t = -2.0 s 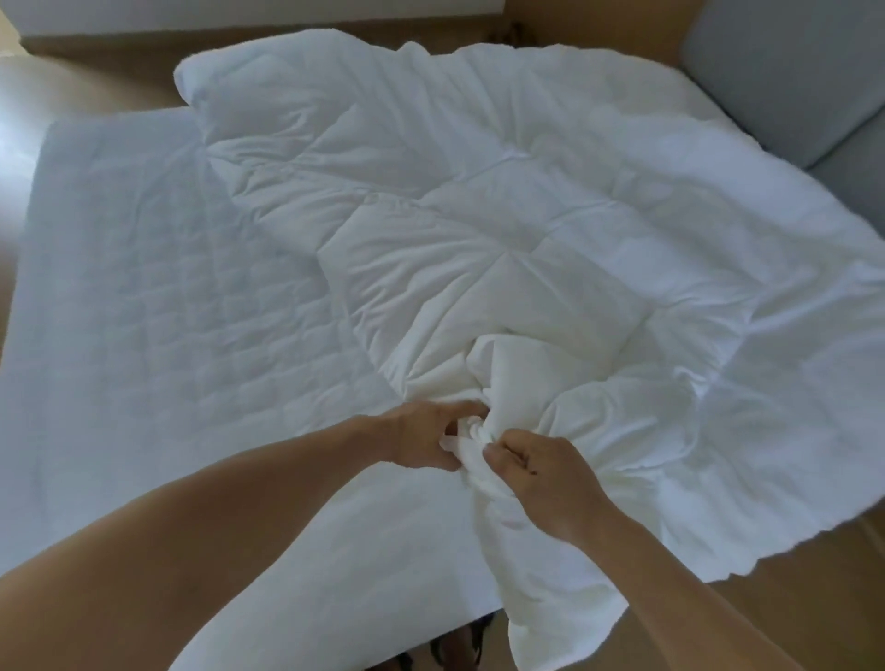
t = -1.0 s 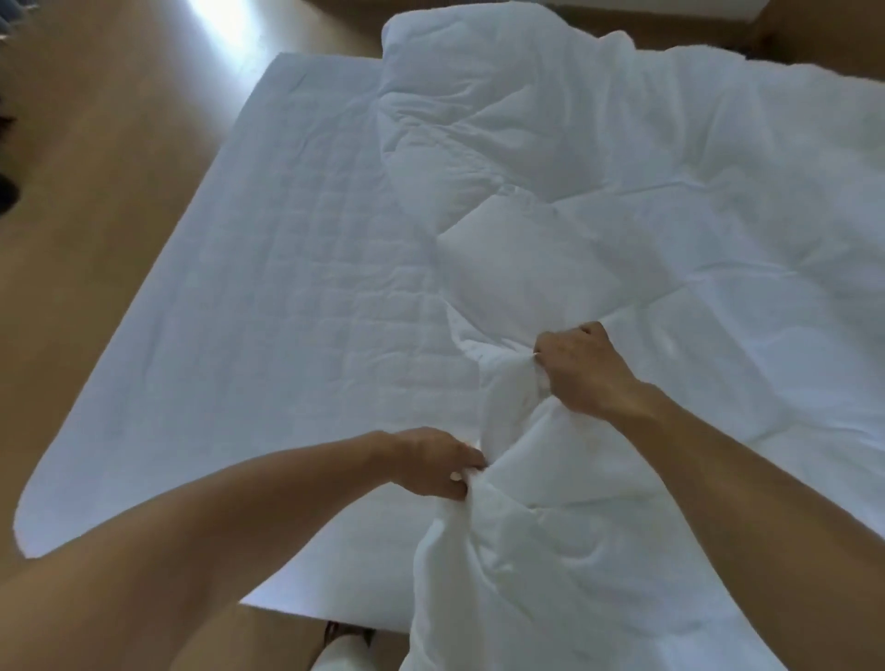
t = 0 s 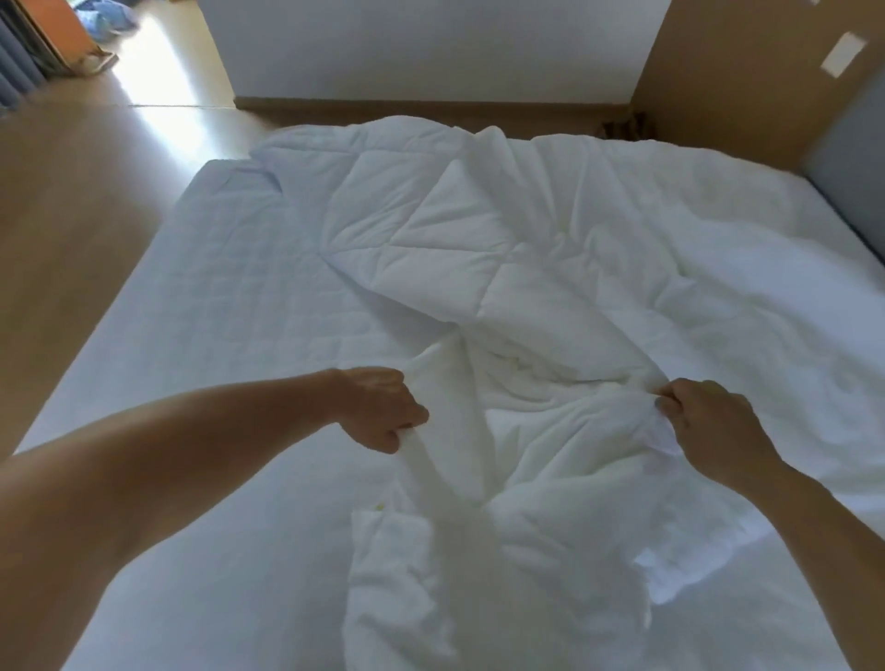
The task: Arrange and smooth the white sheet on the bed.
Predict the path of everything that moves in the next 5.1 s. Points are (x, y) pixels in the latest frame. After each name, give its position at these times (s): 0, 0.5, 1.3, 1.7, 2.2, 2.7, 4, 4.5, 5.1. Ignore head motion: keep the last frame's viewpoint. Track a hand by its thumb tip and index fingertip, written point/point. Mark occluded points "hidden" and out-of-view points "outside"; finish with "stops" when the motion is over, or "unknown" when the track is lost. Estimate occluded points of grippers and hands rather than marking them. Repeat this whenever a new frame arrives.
white quilted duvet: (484, 318) (444, 332) (465, 382) (497, 414) (499, 388) (327, 310) (149, 359) stops
white sheet (duvet cover): (719, 277) (571, 273) (620, 287) (725, 347) (725, 347) (725, 347) (438, 397) (82, 429) (182, 395)
left hand: (390, 436)/(397, 422) (223, 432)/(238, 429) (224, 449)/(228, 440) (398, 468)/(416, 422) (415, 445)/(414, 404) outside (51, 511)/(79, 471) outside/(10, 448) (14, 371)/(23, 377)
right hand: (667, 398)/(669, 408) (357, 401)/(359, 407) (359, 473)/(387, 455) (558, 554)/(649, 621) (521, 488)/(533, 478) (98, 467)/(55, 409) (254, 496)/(261, 506) outside (66, 414)/(129, 402)

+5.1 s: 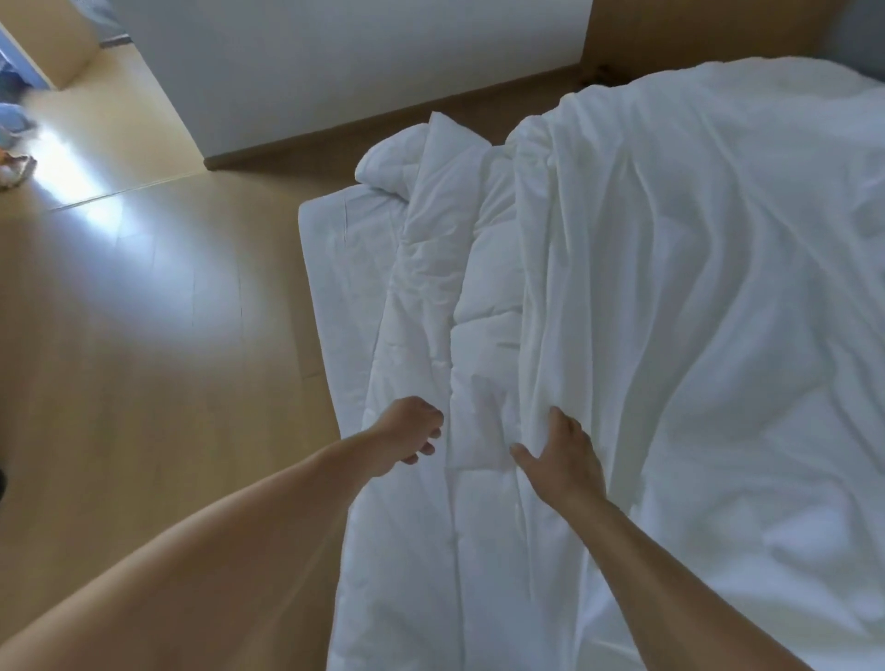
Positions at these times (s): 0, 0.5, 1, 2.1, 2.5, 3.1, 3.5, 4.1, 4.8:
white quilted duvet: (449, 374) (449, 374) (449, 374) (476, 257) (481, 265) (422, 293) stops
white sheet (duvet cover): (719, 346) (584, 286) (585, 242) (677, 178) (685, 185) (620, 237) (647, 264) (647, 264) (596, 189)
left hand: (433, 421)/(439, 427) (408, 323)/(414, 331) (365, 247)/(372, 259) (442, 125)/(430, 123) (434, 123)/(435, 128) (334, 149)/(346, 157) (339, 122)/(357, 129) (409, 115)/(428, 123) (493, 107)/(489, 122)
right hand: (517, 442)/(556, 408) (410, 407)/(407, 418) (409, 349)/(433, 349) (502, 181)/(522, 174) (479, 135)/(477, 150) (328, 174)/(314, 169) (358, 174)/(382, 181) (422, 162)/(458, 154) (442, 66)/(446, 50)

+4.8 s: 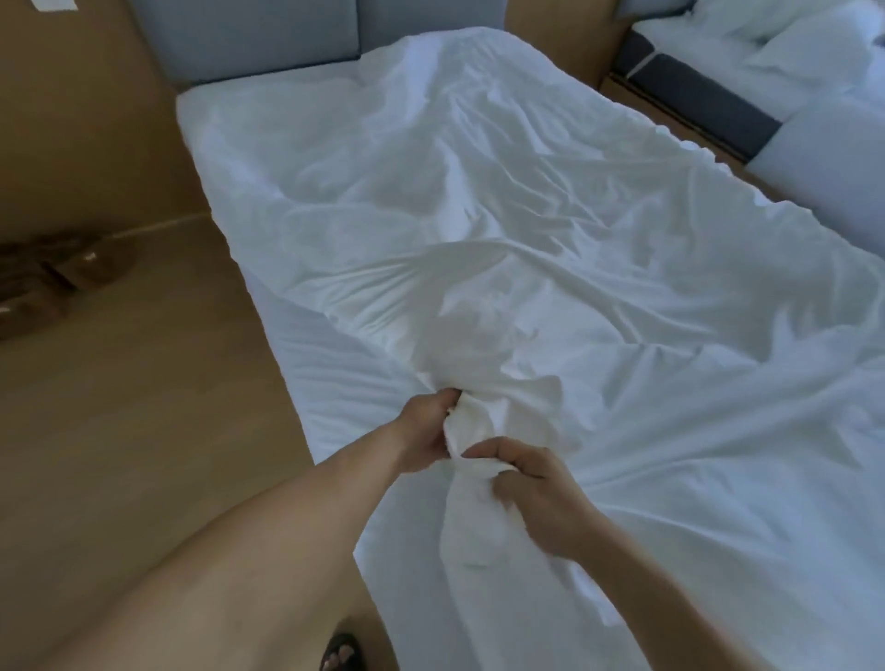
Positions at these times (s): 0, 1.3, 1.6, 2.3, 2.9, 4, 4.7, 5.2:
white sheet (duvet cover): (553, 291) (469, 297) (431, 268) (477, 251) (526, 262) (463, 227) (463, 227) (338, 112)
left hand: (465, 396)/(478, 409) (322, 473)/(307, 500) (320, 431)/(313, 439) (374, 352)/(372, 344) (405, 385)/(394, 368) (141, 96)/(144, 96) (222, 93)/(213, 92) (240, 144)/(243, 153)
right hand: (493, 483)/(458, 469) (429, 579)/(457, 587) (391, 437)/(408, 399) (415, 378)/(441, 394) (468, 524)/(491, 526) (191, 133)/(213, 124) (239, 118)/(259, 115) (234, 135)/(263, 136)

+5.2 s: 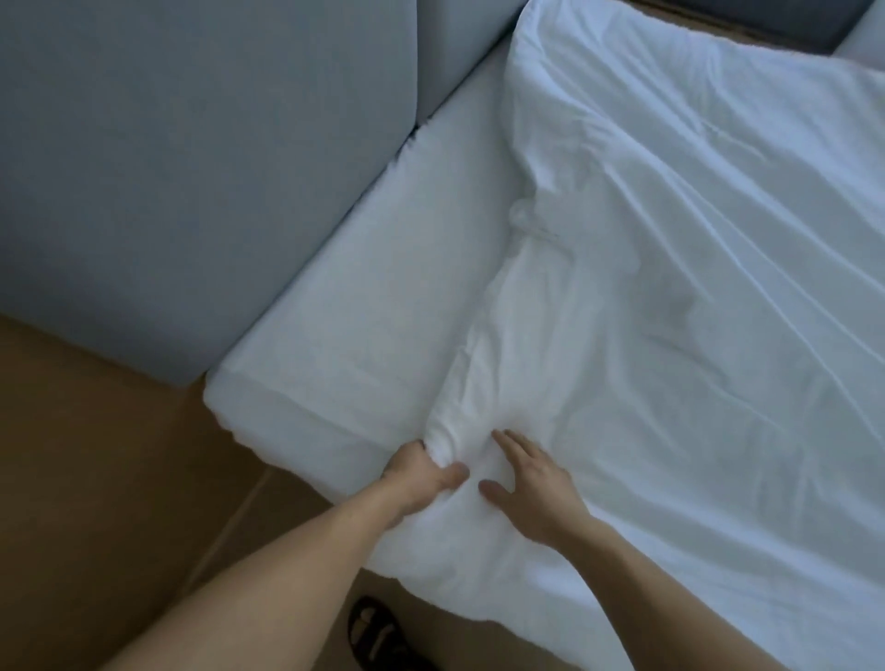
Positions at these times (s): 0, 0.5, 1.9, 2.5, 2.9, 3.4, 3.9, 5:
white sheet (duvet cover): (678, 332) (645, 479) (786, 535) (640, 428) (596, 327) (477, 228) (424, 265) (768, 414)
left hand: (471, 470)/(443, 458) outside (431, 589)/(395, 572) (465, 590)/(446, 542) (439, 577)/(447, 539) (163, 339)/(193, 331) (191, 401)/(188, 399) (633, 595)/(644, 508)
right hand: (479, 476)/(498, 424) (410, 624)/(443, 536) outside (422, 455)/(479, 426) (447, 398)/(510, 360) (338, 167)/(328, 127) (261, 280)/(326, 245) (756, 630)/(773, 579)

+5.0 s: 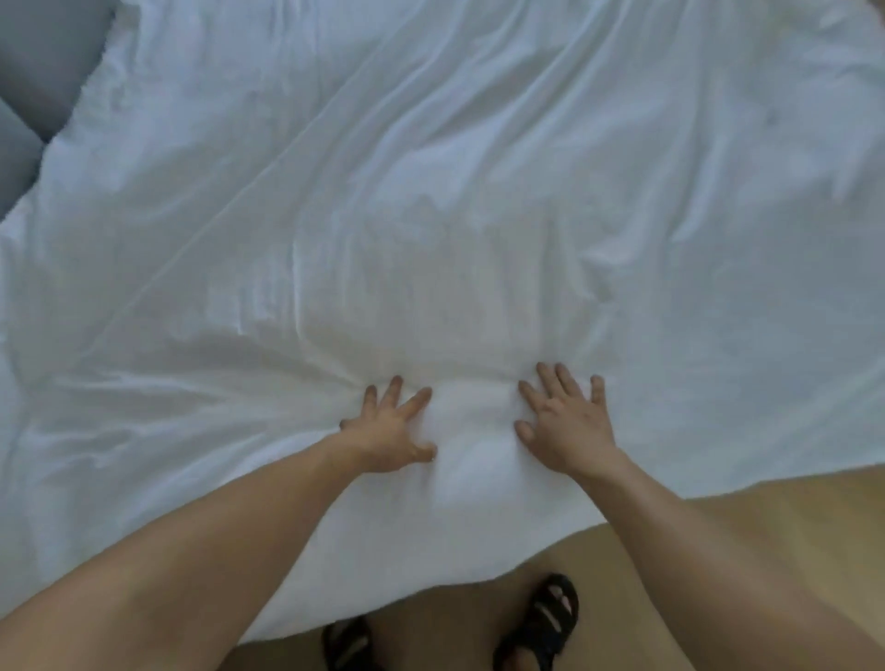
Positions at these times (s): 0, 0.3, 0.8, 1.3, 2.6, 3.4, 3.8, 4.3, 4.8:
white quilted duvet: hidden hidden hidden outside outside (653, 101) (636, 135) (641, 132) (566, 113)
white sheet (duvet cover): (456, 263) (456, 263) (672, 244) (737, 186) (812, 142) (389, 159) (441, 156) (489, 156) (351, 147)
left hand: (437, 449)/(426, 383) (648, 519)/(640, 412) (667, 441)/(666, 378) (812, 345)/(755, 330) outside (594, 120)/(552, 151) (697, 169)/(648, 192) (703, 207)/(690, 201) (399, 125)/(385, 117)
right hand: (518, 415)/(522, 374) (704, 433)/(734, 396) (826, 405)/(853, 415) outside outside (579, 31)/outside (700, 163)/(695, 165) (756, 175)/(771, 176) (592, 133)/(582, 126)

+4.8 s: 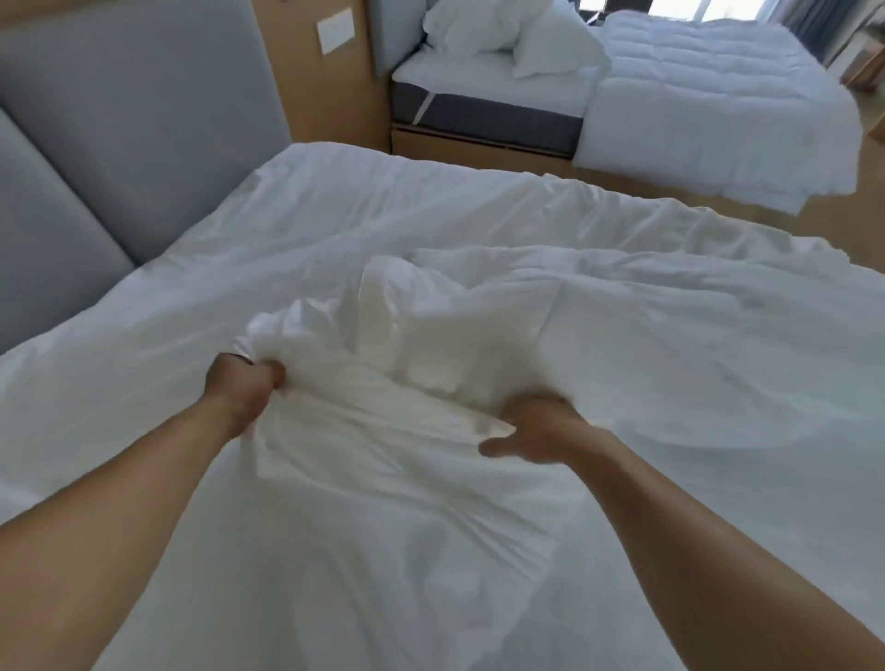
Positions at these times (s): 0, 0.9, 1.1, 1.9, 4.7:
white quilted duvet: (581, 339) (651, 355) (656, 346) (782, 447) outside
white sheet (duvet cover): (304, 346) (395, 318) (407, 330) (523, 400) outside
left hand: (280, 380)/(279, 365) (485, 377)/(457, 379) (485, 376)/(469, 382) (658, 472)/(631, 506) outside
right hand: (475, 441)/(493, 415) (718, 483)/(745, 473) (723, 484)/(752, 481) outside outside

